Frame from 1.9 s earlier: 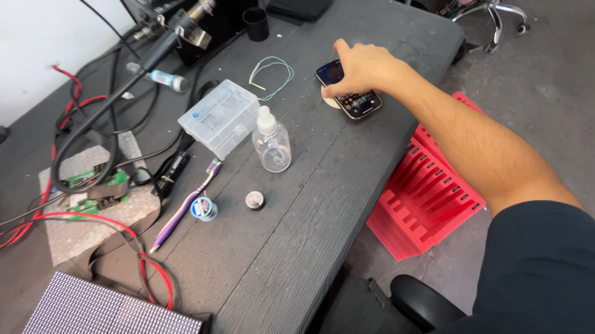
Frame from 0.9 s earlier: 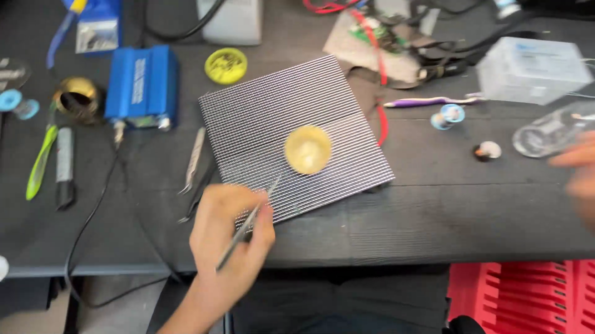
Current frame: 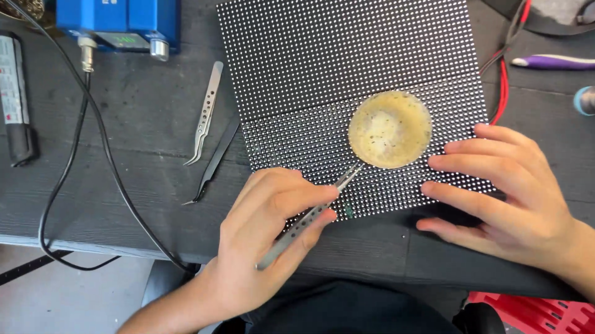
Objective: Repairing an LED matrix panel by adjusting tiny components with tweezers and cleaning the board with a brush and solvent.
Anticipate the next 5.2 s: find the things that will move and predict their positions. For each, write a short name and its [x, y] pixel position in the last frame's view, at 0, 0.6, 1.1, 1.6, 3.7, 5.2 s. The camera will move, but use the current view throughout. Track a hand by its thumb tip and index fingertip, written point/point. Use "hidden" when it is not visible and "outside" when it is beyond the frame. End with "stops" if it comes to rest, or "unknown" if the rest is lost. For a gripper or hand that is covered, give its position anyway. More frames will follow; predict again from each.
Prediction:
straight silver tweezers: [309, 217] [284, 228] [253, 231] outside [308, 174] [331, 192]
left hand: [331, 216]/[332, 193] [293, 223]/[310, 209] [277, 231]/[276, 216] [26, 327]/[39, 251] [321, 210]/[318, 189] [342, 214]/[325, 205]
right hand: [419, 221]/[427, 188] [430, 199]/[432, 181] [424, 200]/[422, 181] [432, 201]/[432, 175] [429, 201]/[429, 177] [419, 201]/[421, 177]

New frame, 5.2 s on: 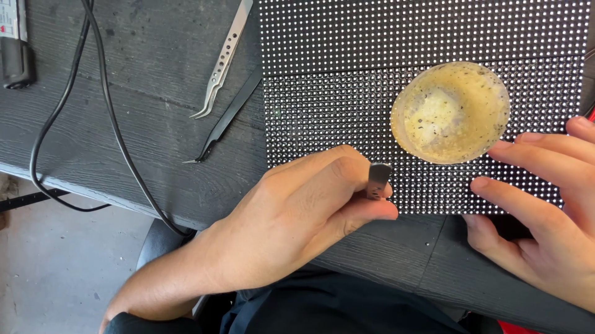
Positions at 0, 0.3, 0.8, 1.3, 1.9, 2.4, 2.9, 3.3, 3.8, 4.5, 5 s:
straight silver tweezers: [377, 184] [371, 181] [371, 185] [373, 184] [371, 186] [372, 189] [370, 188] [368, 190] [368, 191] [373, 193] [367, 194]
left hand: [386, 214]/[365, 199] [386, 213]/[371, 196] [387, 214]/[378, 198] [389, 216]/[378, 198] [387, 215]/[375, 200] [388, 220]/[377, 201] [385, 218]/[373, 203] [389, 217]/[372, 203] [390, 221]/[377, 207] [390, 222]/[374, 207] [390, 224]/[373, 212]

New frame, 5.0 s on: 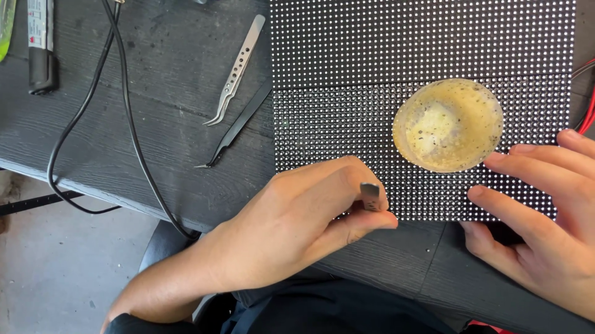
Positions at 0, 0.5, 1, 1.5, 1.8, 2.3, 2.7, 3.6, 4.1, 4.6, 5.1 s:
straight silver tweezers: [370, 197] [368, 202] [368, 204] [367, 214] [366, 213] [365, 207] [366, 208] stops
left hand: [391, 224]/[375, 213] [388, 227]/[379, 218] [386, 225]/[374, 218] [391, 231]/[373, 225] stops

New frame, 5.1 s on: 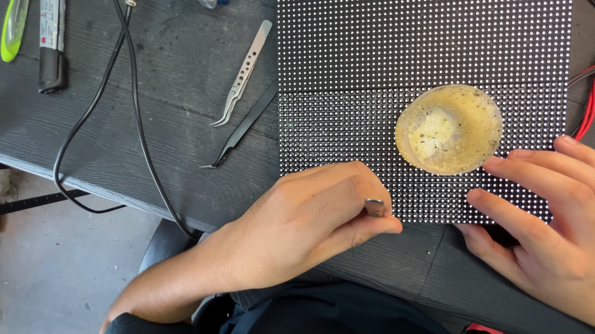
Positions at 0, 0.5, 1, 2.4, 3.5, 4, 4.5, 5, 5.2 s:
straight silver tweezers: [375, 207] [372, 205] [373, 204] [367, 207] [366, 205] [366, 205] [368, 207] [363, 204] [363, 205]
left hand: [394, 227]/[376, 220] [393, 226]/[376, 219] [394, 226]/[381, 219] [392, 227]/[379, 222] [391, 220]/[377, 218] [391, 226]/[375, 221] [390, 224]/[377, 221] [387, 219]/[373, 217] [386, 217]/[372, 215]

